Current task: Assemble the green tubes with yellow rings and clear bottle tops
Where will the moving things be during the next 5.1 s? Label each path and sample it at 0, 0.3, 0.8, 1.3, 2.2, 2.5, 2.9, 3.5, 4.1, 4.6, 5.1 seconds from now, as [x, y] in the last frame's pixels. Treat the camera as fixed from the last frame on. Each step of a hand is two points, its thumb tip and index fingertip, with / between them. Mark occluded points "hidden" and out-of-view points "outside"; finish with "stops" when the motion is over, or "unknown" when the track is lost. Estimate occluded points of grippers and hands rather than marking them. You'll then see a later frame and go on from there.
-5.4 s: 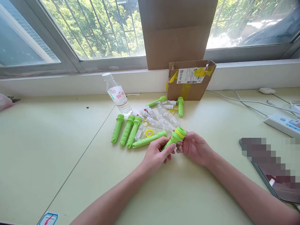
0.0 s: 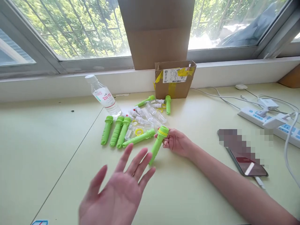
green tube with yellow ring: [158, 144] [157, 142] [158, 143] [157, 142] [158, 140] [158, 138] [160, 133] [160, 137] [159, 135] [159, 136] [159, 138]
left hand: [106, 169]/[124, 150] [127, 159]/[142, 141] [126, 162]/[139, 144] [152, 161]/[144, 170] [161, 146]/[161, 143] [161, 142]/[163, 142] [161, 134]/[161, 140] [166, 140]/[161, 136] [161, 138]/[160, 139] [160, 138]/[160, 140] [162, 139]/[160, 138]
right hand: [166, 134]/[160, 131] [165, 134]/[158, 130] [165, 134]/[159, 131] [165, 134]/[159, 130] [166, 134]/[157, 128] [167, 132]/[159, 126] [169, 129]/[163, 122] [169, 130]/[161, 124] [169, 130]/[162, 125] [168, 132]/[162, 127] [168, 131]/[161, 127]

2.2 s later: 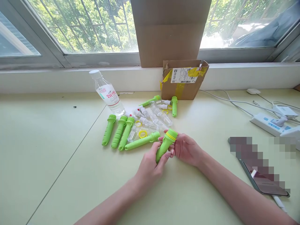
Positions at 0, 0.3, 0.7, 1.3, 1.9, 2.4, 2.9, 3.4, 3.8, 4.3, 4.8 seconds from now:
green tube with yellow ring: [165, 146] [165, 144] [168, 137] [167, 142] [166, 140] [166, 141] stops
left hand: [168, 152]/[168, 148] [170, 149]/[171, 148] [170, 139]/[169, 145] [175, 147]/[169, 141] [169, 144]/[167, 144] [169, 144]/[167, 146] [171, 145]/[167, 143] [170, 144]/[163, 150] [168, 142]/[169, 151] [174, 149]/[163, 149] [169, 144]/[168, 149]
right hand: [175, 140]/[165, 131] [175, 137]/[167, 130] [178, 133]/[171, 125] [178, 135]/[169, 128] [178, 135]/[170, 129] [176, 137]/[170, 131] [177, 136]/[169, 131] [177, 136]/[171, 137] [176, 135]/[173, 137] [176, 137]/[168, 138] [176, 139]/[172, 136]

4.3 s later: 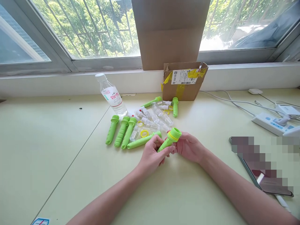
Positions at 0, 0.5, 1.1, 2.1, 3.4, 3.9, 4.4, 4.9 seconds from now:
green tube with yellow ring: [167, 142] [167, 141] [167, 142] [165, 147] [161, 156] [167, 145] stops
left hand: [174, 146]/[164, 147] [170, 142]/[169, 147] [174, 145]/[165, 146] [165, 139]/[168, 154] [165, 149]/[164, 167] [171, 150]/[166, 147] stops
right hand: [176, 135]/[169, 136] [176, 137]/[173, 134] [174, 137]/[170, 137] [173, 137]/[171, 139] [171, 142]/[169, 146] [179, 126]/[169, 128] [173, 133]/[170, 137] [177, 132]/[169, 128]

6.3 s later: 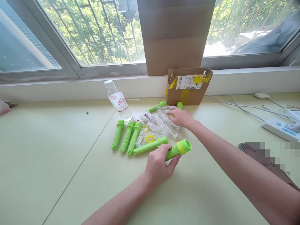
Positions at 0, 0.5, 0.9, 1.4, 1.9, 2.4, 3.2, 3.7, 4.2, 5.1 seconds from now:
green tube with yellow ring: [174, 151] [174, 151] [175, 151] [175, 152] [173, 148] [173, 149] [171, 147] [172, 147] [169, 146] [172, 149]
small translucent white insert: [168, 111] [169, 110] [175, 109] [192, 120] [193, 137] [194, 139] [189, 135] [190, 136] [184, 135] [188, 138]
clear plastic bottle top: [173, 124] [173, 124] [173, 124] [173, 124] [173, 124] [173, 124] [185, 127] [210, 124] [184, 135] [189, 138]
left hand: [177, 156]/[174, 153] [177, 156]/[173, 154] [178, 156]/[174, 154] [179, 156]/[175, 155] [176, 152]/[172, 150] [177, 153]/[173, 151] [175, 151]/[171, 149] [175, 151]/[172, 148] [173, 150]/[169, 148] [175, 152]/[171, 150]
right hand: [171, 116]/[167, 114] [170, 117]/[169, 118] [174, 112]/[170, 108] [200, 113]/[200, 115] [187, 137]/[185, 136] [206, 121]/[187, 113] [184, 132]/[181, 125] [221, 119]/[215, 119] [191, 129]/[184, 125] [196, 129]/[186, 127]

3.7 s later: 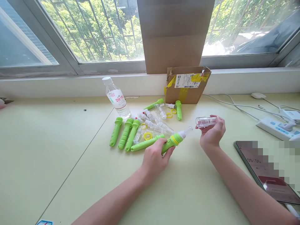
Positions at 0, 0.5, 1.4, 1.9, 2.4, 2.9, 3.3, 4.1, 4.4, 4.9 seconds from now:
green tube with yellow ring: [169, 144] [166, 143] [168, 145] [168, 145] [171, 150] [168, 159] [171, 166] [175, 169] [176, 162] [171, 155]
small translucent white insert: [186, 133] [180, 132] [184, 134] [183, 134] [184, 139] [183, 137] hidden hidden hidden hidden
clear plastic bottle top: [206, 122] [181, 131] [185, 134] [183, 134] [185, 138] [184, 137] [186, 142] stops
left hand: [172, 147]/[168, 145] [169, 146]/[165, 144] [172, 149]/[168, 147] [171, 148]/[167, 147] [177, 151]/[170, 156] [175, 146]/[178, 156] [184, 159]/[179, 161] [188, 173]/[179, 173] [182, 169]/[175, 173] [167, 160]/[166, 163]
right hand: [217, 117]/[211, 117] [187, 126]/[181, 123] [192, 126]/[182, 125] [191, 128]/[182, 121] [185, 126]/[182, 133] [185, 126]/[182, 128] [183, 130]/[190, 136] [183, 133]/[190, 137] stops

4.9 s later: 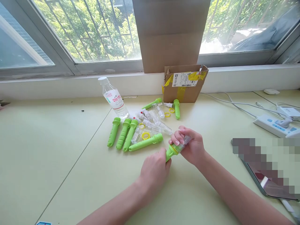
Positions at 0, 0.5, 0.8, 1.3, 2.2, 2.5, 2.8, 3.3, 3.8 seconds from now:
green tube with yellow ring: [169, 154] [170, 174] [173, 165] [168, 167] [169, 156] [168, 154] [168, 153] [167, 152] [173, 156]
clear plastic bottle top: [183, 142] [184, 149] [184, 148] [186, 146] [186, 147] [185, 143] [184, 142] [184, 140] [186, 133]
left hand: [165, 160]/[163, 162] [189, 179]/[173, 185] [178, 172]/[171, 174] [180, 173]/[172, 177] [167, 157]/[166, 164] [166, 159]/[164, 163] [167, 158]/[163, 162] [172, 158]/[164, 160] [190, 159]/[176, 165]
right hand: [180, 132]/[187, 138] [179, 138]/[189, 145] [181, 137]/[190, 144] [184, 134]/[192, 141] [183, 134]/[190, 144] [183, 131]/[189, 139] [182, 130]/[188, 137] [181, 128]/[187, 135] [183, 122]/[190, 128]

